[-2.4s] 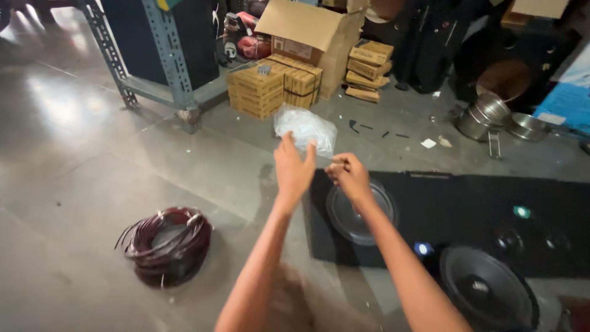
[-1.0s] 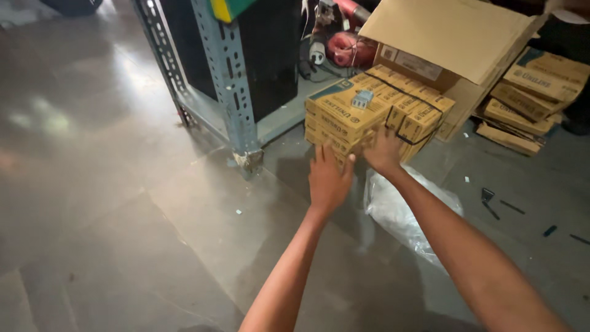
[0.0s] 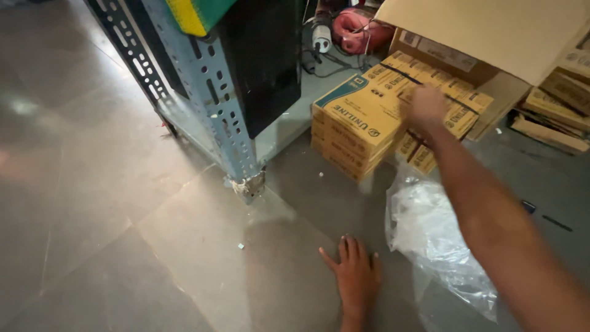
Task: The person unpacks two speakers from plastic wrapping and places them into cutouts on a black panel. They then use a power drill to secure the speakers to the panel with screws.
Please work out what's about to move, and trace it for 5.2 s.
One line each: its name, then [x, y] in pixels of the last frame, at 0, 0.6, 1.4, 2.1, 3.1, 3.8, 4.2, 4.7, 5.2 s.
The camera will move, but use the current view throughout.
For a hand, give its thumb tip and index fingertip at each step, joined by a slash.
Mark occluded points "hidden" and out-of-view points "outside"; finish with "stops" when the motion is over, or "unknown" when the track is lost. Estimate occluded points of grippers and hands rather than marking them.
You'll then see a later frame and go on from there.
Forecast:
stack of two yellow Uniline boxes: [360, 117] [368, 116] [362, 130] [326, 153] [333, 184] [355, 290] outside outside hidden
single yellow Uniline box: [352, 164] [357, 165] [352, 173] [324, 203] [330, 239] outside outside outside outside
left hand: [376, 255]/[357, 241] [378, 258]/[362, 243] [377, 258]/[360, 242] [373, 260]/[355, 244] [366, 256]/[350, 249] outside outside outside unknown
right hand: [409, 103]/[416, 95] [409, 140]/[399, 140] [420, 136]/[398, 141] [407, 133]/[389, 138] [366, 148]/[366, 162] [444, 330]/[415, 290] outside outside unknown

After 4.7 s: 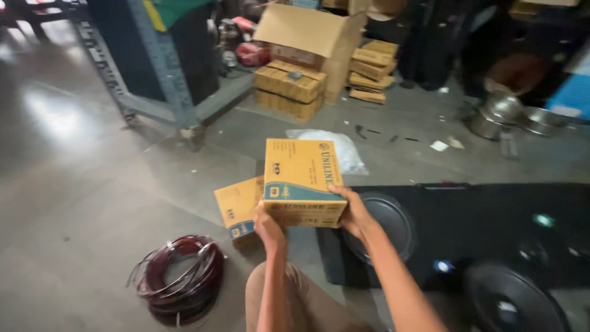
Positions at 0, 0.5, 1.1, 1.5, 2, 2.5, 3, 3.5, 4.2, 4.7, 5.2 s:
stack of two yellow Uniline boxes: [302, 180] [468, 239] [459, 268] [463, 301] outside outside [423, 322] [422, 301] [418, 298] [424, 306] [424, 306]
long black speaker panel: [479, 231] [479, 231] [479, 231] [501, 220] [500, 223] [496, 212] [492, 211] [489, 208] [496, 215] [503, 219] [506, 221]
round black speaker: [512, 302] [512, 302] [512, 302] [512, 302] [512, 302] [512, 302] [512, 302] [512, 302] [512, 302] [512, 302] [542, 303]
left hand: [259, 205]/[270, 194] [387, 223]/[394, 217] [331, 257]/[322, 265] [345, 251]/[333, 260] [345, 245]/[339, 255] [344, 235]/[337, 244] [341, 230]/[341, 245] [340, 231]/[343, 245] [343, 235]/[344, 251] [350, 246]/[356, 254] [352, 250]/[347, 247]
right hand: [335, 188]/[323, 190] [497, 265]/[472, 246] [493, 292]/[476, 274] outside/[496, 318] outside outside outside [477, 315]/[467, 313] [464, 308]/[452, 300] [481, 314]/[477, 313] [533, 325]/[514, 313]

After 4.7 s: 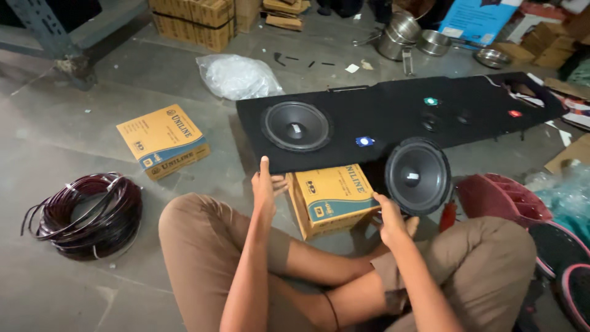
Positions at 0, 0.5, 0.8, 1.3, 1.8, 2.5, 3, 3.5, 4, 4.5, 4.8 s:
round black speaker: [418, 176] [422, 179] [433, 172] [435, 181] [408, 172] [417, 175] [411, 175] stops
cordless power drill: hidden [531, 319] [531, 319] [531, 319] [531, 319] [531, 319] [531, 319] [531, 319] [531, 321] [513, 308] [509, 300]
left hand: [264, 159]/[273, 170] [265, 161]/[263, 163] [264, 163]/[264, 161] [263, 160]/[263, 159] [270, 162]/[275, 165] [273, 166]/[274, 166] [275, 158]/[246, 152] [330, 150]/[335, 137] [333, 150]/[338, 136] [475, 172]/[478, 169] [484, 182]/[484, 182]
right hand: [378, 195]/[377, 197] [416, 196]/[405, 192] [430, 188]/[430, 188] [435, 195]/[445, 197] [408, 185]/[405, 185] [410, 184]/[410, 183] [373, 192]/[380, 187] [429, 187]/[440, 174] [491, 276]/[508, 267] [487, 326]/[516, 283] [495, 328]/[519, 284]

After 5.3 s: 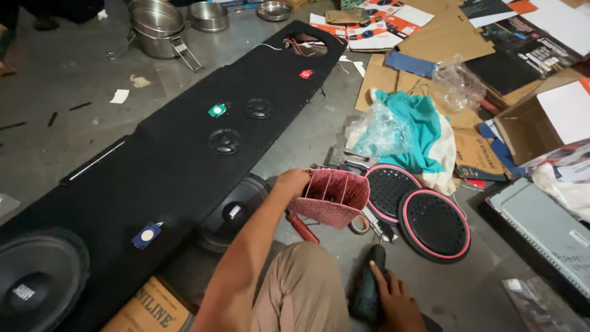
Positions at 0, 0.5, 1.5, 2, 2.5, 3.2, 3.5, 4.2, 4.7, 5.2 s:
round black speaker: [26, 288] [26, 288] [26, 288] [26, 288] [26, 288] [26, 288] [26, 288] [13, 298] [16, 293] [10, 297]
pink plastic caddy basket: [330, 196] [332, 197] [175, 299] stops
cordless power drill: [374, 288] [376, 289] [277, 328] outside outside outside outside outside outside outside
left hand: [301, 186]/[303, 184] [305, 185]/[306, 185] outside outside outside outside/[91, 328] outside outside outside outside
right hand: [377, 317]/[374, 265] [381, 321]/[379, 264] [247, 289]/[252, 243] outside outside outside outside outside outside/[109, 321] [21, 259]/[43, 231]

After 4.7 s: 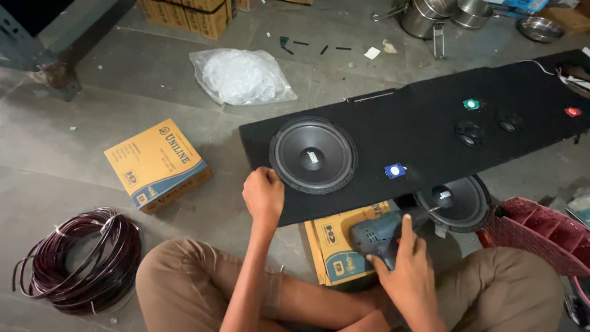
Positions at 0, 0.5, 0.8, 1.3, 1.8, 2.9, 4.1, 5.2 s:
round black speaker: [313, 156] [310, 157] [309, 159] [313, 144] [314, 136] [313, 155] [310, 148] [310, 148]
cordless power drill: [385, 238] [378, 241] [378, 241] [378, 241] [378, 241] [378, 241] [403, 233] [420, 215]
small black screw: hidden hidden hidden hidden hidden hidden [326, 176] [361, 181]
left hand: [270, 173]/[272, 174] [286, 173]/[280, 175] [275, 161]/[270, 172] [262, 136]/[268, 148] [263, 131]/[264, 143] [272, 155]/[267, 160] [332, 167]/[336, 167] [362, 190]/[363, 174]
right hand: [370, 259]/[412, 215] [349, 138]/[364, 128] [337, 137]/[350, 135] [354, 123]/[352, 126] [352, 114]/[354, 113] [348, 138]/[353, 135] [382, 267]/[371, 251] [401, 234]/[402, 223]

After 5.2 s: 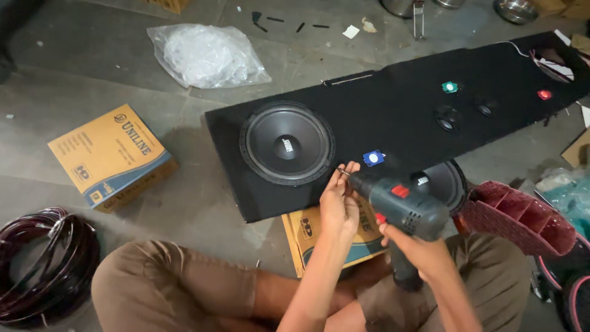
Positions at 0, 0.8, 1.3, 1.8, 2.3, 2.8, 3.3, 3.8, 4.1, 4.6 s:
cordless power drill: [402, 207] [409, 180] [408, 165] [363, 107] [364, 99] [367, 94] [367, 93] [369, 98] [389, 146] [355, 241]
left hand: [343, 181]/[344, 163] [341, 177]/[336, 159] [344, 178]/[337, 159] [297, 172]/[305, 165] [316, 109]/[323, 102] [389, 87]/[376, 79] [391, 87]/[375, 82] [394, 94]/[376, 89] [408, 164]/[373, 131] [331, 194]/[327, 200]
right hand: [382, 228]/[384, 216] [387, 204]/[387, 198] [389, 196]/[392, 192] [374, 148]/[369, 141] [378, 139]/[376, 139] [383, 142]/[387, 143] [381, 140]/[388, 141] [382, 146]/[388, 145] [389, 178]/[390, 170] [384, 246]/[373, 220]

